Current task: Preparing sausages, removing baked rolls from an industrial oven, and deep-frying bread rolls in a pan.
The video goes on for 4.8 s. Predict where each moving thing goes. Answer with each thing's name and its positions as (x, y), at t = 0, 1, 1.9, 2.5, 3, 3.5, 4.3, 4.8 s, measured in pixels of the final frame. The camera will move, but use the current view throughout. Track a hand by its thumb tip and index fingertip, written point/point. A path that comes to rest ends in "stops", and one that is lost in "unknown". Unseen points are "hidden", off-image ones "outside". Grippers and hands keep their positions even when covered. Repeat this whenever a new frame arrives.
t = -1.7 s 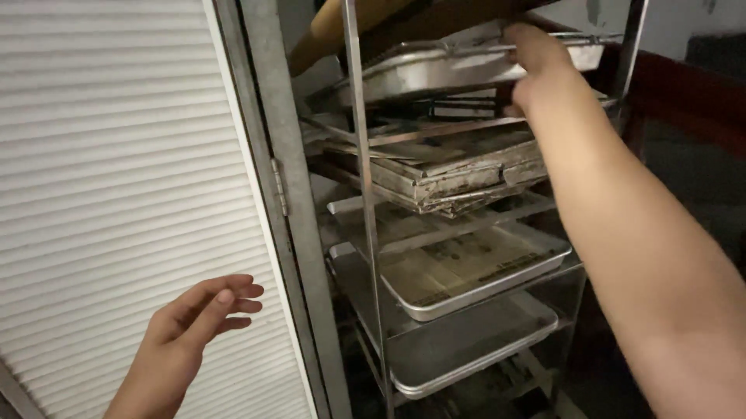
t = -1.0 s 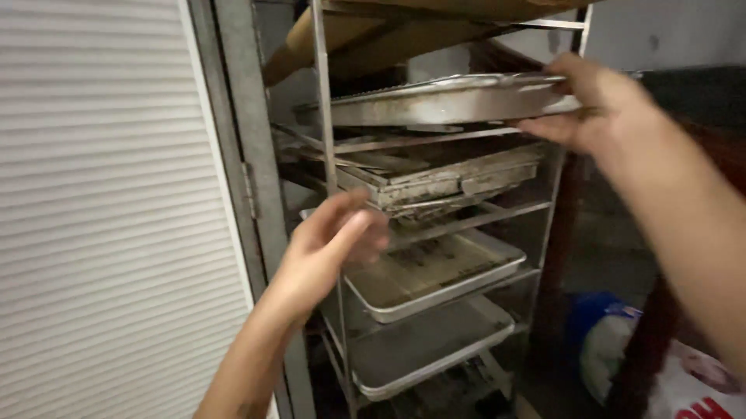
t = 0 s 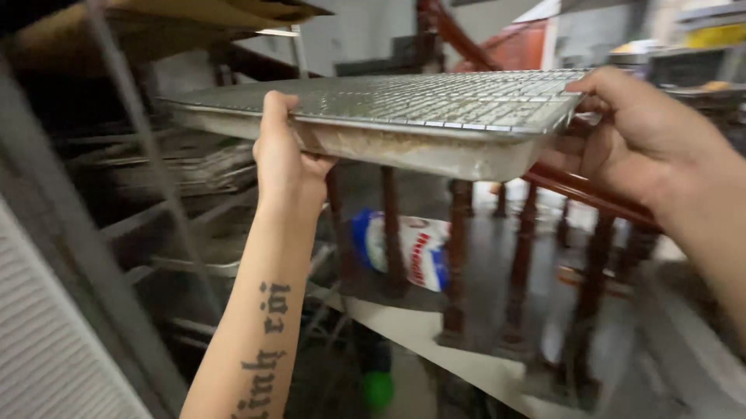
metal baking tray with wire rack: (390, 116) hidden hidden outside outside outside (742, 117) (655, 107)

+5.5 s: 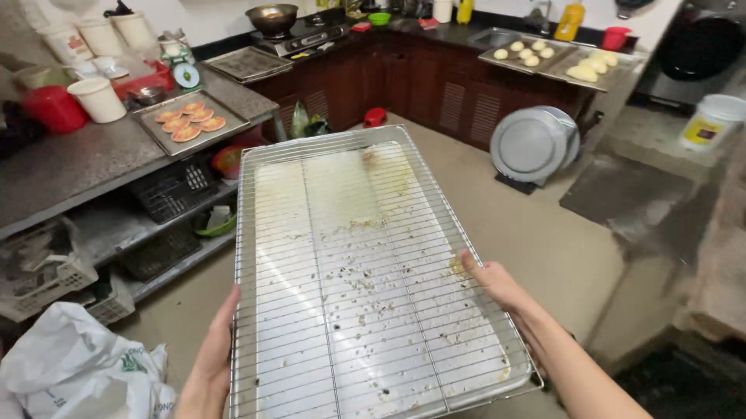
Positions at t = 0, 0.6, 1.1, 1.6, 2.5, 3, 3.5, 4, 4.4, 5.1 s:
metal baking tray with wire rack: (356, 268) (425, 137) (444, 78) (416, 53) (347, 42) (331, 45) (326, 45) (325, 43) (326, 44) (326, 29)
left hand: (235, 293)/(259, 292) (359, 104)/(364, 123) (392, 52)/(395, 72) (374, 26)/(374, 43) (325, 26)/(329, 38) (310, 39)/(314, 48) (308, 39)/(313, 48) (309, 33)/(309, 47) (309, 31)/(310, 45) (311, 32)/(315, 42)
right hand: (465, 252)/(477, 287) (490, 120)/(489, 145) (494, 62)/(506, 83) (448, 31)/(458, 50) (376, 17)/(379, 31) (355, 19)/(358, 30) (348, 19)/(352, 29) (349, 15)/(352, 27) (349, 16)/(354, 28) (354, 7)/(352, 20)

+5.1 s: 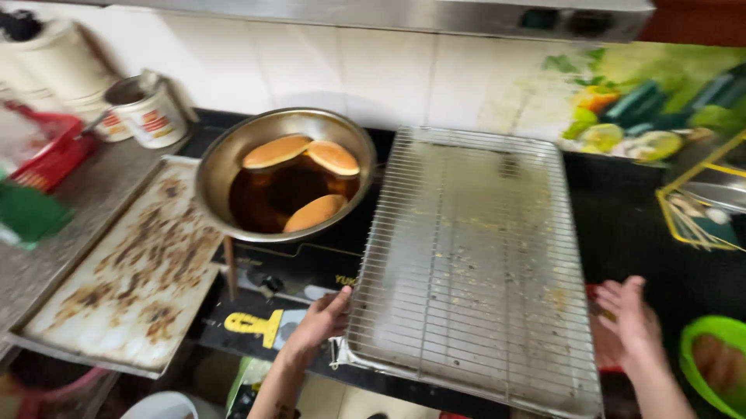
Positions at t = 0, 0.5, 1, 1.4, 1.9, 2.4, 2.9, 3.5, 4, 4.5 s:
metal baking tray with wire rack: (472, 256) (475, 251) (465, 241) stops
pair of brown wooden chopsticks: (231, 268) (231, 268) (231, 268) (231, 268) (152, 266) (151, 279) (63, 206) (230, 132) (268, 153) (263, 134)
left hand: (343, 290)/(356, 304) (350, 313)/(360, 327) (295, 306)/(309, 311) (218, 306)/(242, 270) (173, 261)/(175, 251) (155, 274)/(155, 280) (73, 193)/(88, 203) (247, 128)/(248, 133) (281, 148)/(284, 146) (278, 131)/(262, 142)
right hand: (637, 278)/(602, 284) (607, 273)/(593, 277) (618, 252)/(608, 258) (505, 207)/(520, 189) (453, 198)/(465, 179) (455, 197)/(460, 180) (460, 213)/(464, 198) (452, 242)/(450, 227) (462, 246)/(457, 234) (474, 255)/(471, 241)

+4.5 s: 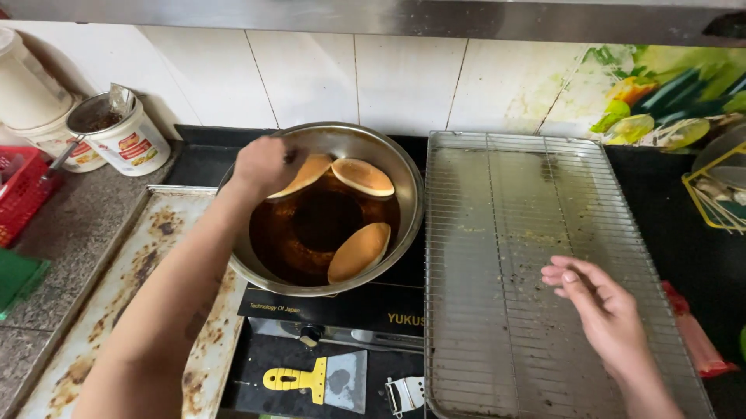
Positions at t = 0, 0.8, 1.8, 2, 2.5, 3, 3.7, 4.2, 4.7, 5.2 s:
pair of brown wooden chopsticks: (289, 157) (287, 187) (291, 171) (294, 175) (296, 179) (291, 180) (278, 188) (277, 192) (280, 198) (284, 208)
golden oval bread roll: (305, 173) (300, 174) (295, 150) (293, 153) (303, 133) (302, 135) (286, 141) (285, 146) (287, 151) (291, 159)
left hand: (307, 152)/(287, 165) (310, 192)/(299, 192) (300, 182)/(290, 181) (306, 181)/(296, 177) (299, 187)/(311, 162) (307, 195)/(300, 167) (299, 200)/(286, 171) (298, 205)/(285, 177) (302, 210)/(290, 181) (310, 222)/(295, 192)
right hand: (565, 279)/(554, 261) (556, 273)/(545, 256) (561, 277)/(548, 260) (559, 276)/(547, 260) (553, 273)/(540, 259) (534, 265)/(520, 253) (533, 267)/(519, 255) (533, 270)/(519, 257) (539, 271)/(524, 258) (541, 270)/(525, 258)

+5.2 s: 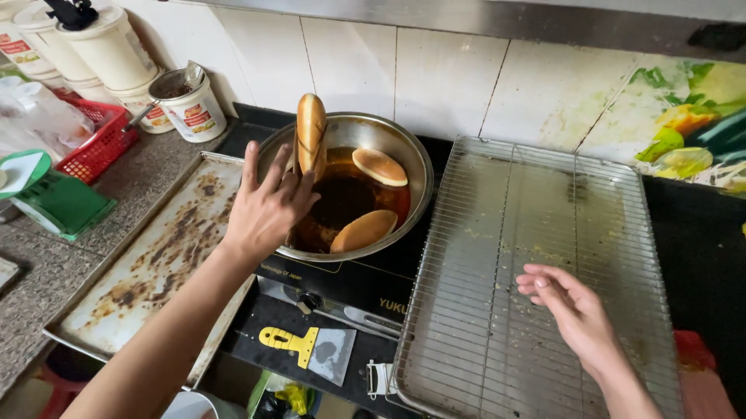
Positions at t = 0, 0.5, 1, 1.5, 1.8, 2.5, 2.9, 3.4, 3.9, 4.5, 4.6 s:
pair of brown wooden chopsticks: (298, 178) (293, 181) (311, 167) (565, 178) (602, 199) (631, 181) (553, 213) (568, 212) (351, 144) (336, 151) (336, 156)
golden oval bread roll: (311, 135) (311, 138) (328, 127) (565, 169) (580, 194) (590, 190) (595, 187) stops
left hand: (317, 194)/(309, 164) (312, 198)/(306, 166) (330, 197)/(327, 167) (564, 233)/(561, 214) (631, 220)/(621, 208) (632, 203)/(612, 197) (572, 208)/(555, 214) (588, 207)/(574, 214) (374, 138)/(365, 148) (351, 153)/(350, 151) (350, 164)/(350, 160)
right hand: (540, 285)/(527, 271) (510, 290)/(498, 276) (555, 300)/(539, 287) (713, 353)/(685, 334) outside/(741, 378) (715, 365)/(690, 347) (669, 327)/(645, 311) (671, 323)/(644, 309) (597, 292)/(575, 281) (542, 279)/(526, 269) (534, 275)/(518, 266)

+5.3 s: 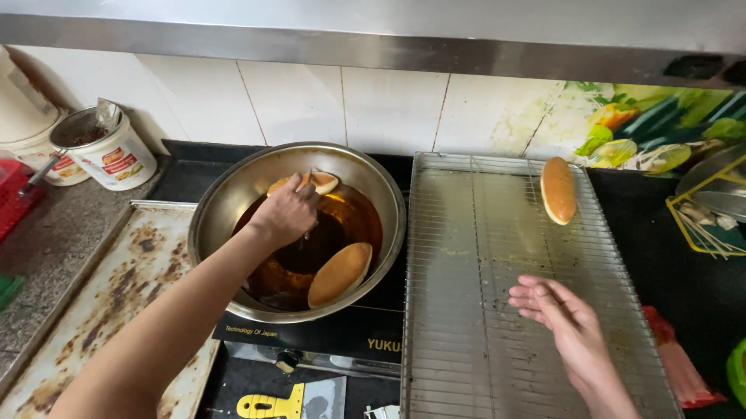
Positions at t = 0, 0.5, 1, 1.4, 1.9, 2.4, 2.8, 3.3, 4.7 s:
pair of brown wooden chopsticks: (309, 200) (301, 193) (301, 196) (315, 191) (317, 207) (315, 210) (315, 210) (314, 209) (324, 204)
golden oval bread roll: (305, 184) (307, 174) (312, 160) (323, 156) (322, 172) (319, 170) (319, 172) (318, 169) (325, 165)
left hand: (304, 213)/(298, 208) (299, 204)/(296, 192) (289, 200)/(290, 195) (314, 209)/(320, 185) (324, 223)/(323, 197) (325, 226)/(322, 198) (327, 227)/(322, 200) (325, 229)/(322, 198) (337, 224)/(332, 194)
right hand: (539, 291)/(520, 281) (547, 292)/(526, 284) (554, 297)/(534, 288) (535, 290)/(515, 280) (549, 292)/(528, 283) (557, 296)/(534, 286) (559, 299)/(535, 289) (563, 300)/(538, 290) (573, 294)/(546, 285)

